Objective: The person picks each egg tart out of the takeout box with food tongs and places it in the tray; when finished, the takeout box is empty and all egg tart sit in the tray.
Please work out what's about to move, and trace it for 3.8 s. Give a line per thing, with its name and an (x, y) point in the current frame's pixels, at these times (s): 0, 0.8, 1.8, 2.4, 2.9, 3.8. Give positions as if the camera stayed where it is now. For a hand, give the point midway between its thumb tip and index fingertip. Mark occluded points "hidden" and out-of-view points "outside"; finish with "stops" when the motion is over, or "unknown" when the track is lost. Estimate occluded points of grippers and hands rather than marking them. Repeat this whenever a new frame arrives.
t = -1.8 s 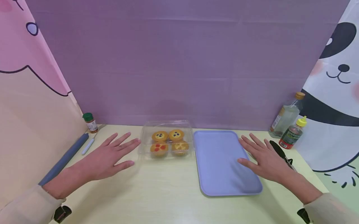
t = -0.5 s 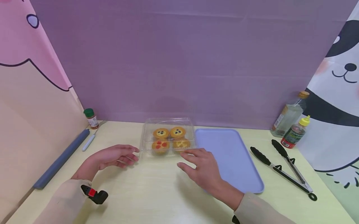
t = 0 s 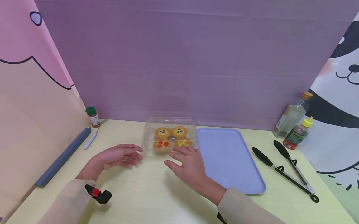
right hand: (161, 157) (144, 154) (144, 151) (144, 150) stops

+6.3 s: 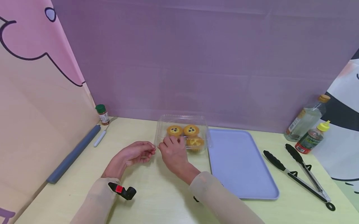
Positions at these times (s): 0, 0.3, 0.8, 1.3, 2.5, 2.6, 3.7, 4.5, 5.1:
clear plastic hinged takeout box: (182, 135) (183, 135) (183, 135) (184, 135) (184, 134) (184, 133) (185, 133) (186, 129) (185, 127)
right hand: (156, 144) (156, 145) (156, 145) (157, 145) (158, 131) (158, 131) (157, 123) (157, 106) (158, 96)

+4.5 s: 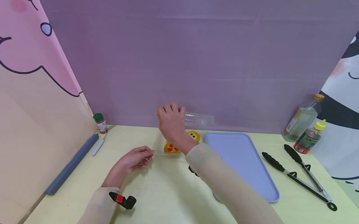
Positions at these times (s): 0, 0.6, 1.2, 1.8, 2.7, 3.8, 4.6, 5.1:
right hand: (153, 113) (154, 103) (183, 109) (200, 115) (200, 119) (206, 118) (269, 150) (292, 166)

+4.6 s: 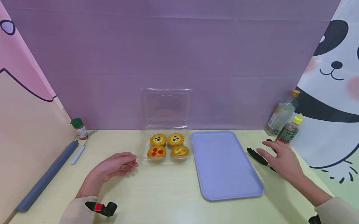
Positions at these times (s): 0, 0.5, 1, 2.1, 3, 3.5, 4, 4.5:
black and steel food tongs: (279, 164) (279, 164) (283, 164) (281, 163) (276, 153) (267, 145) (253, 142) (230, 143)
right hand: (253, 145) (274, 159) (275, 159) (274, 161) (269, 149) (258, 143) (246, 139) (224, 141)

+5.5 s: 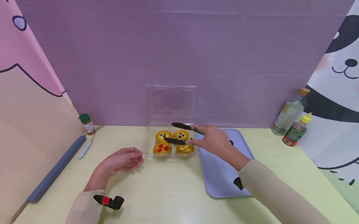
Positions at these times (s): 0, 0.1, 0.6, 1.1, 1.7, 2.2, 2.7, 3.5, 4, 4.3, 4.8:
black and steel food tongs: (195, 138) (193, 138) (187, 137) (184, 136) (181, 136) (180, 136) (180, 136) (178, 136) (178, 136) (179, 136) (182, 134)
right hand: (185, 133) (183, 133) (178, 133) (173, 133) (173, 139) (171, 136) (171, 136) (170, 140) (168, 134) (169, 133) (172, 131)

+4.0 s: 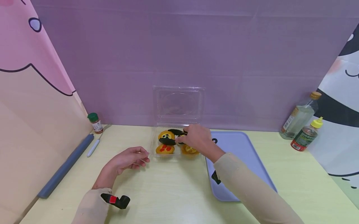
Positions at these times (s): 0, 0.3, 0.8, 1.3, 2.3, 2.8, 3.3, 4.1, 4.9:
black and steel food tongs: (184, 138) (186, 137) (188, 135) (192, 133) (239, 142) (240, 149) (237, 148) stops
blueberry-topped egg tart: (166, 136) (168, 136) (169, 133) (172, 129) (215, 133) (218, 141) stops
right hand: (175, 135) (176, 134) (178, 132) (182, 129) (230, 137) (231, 144) stops

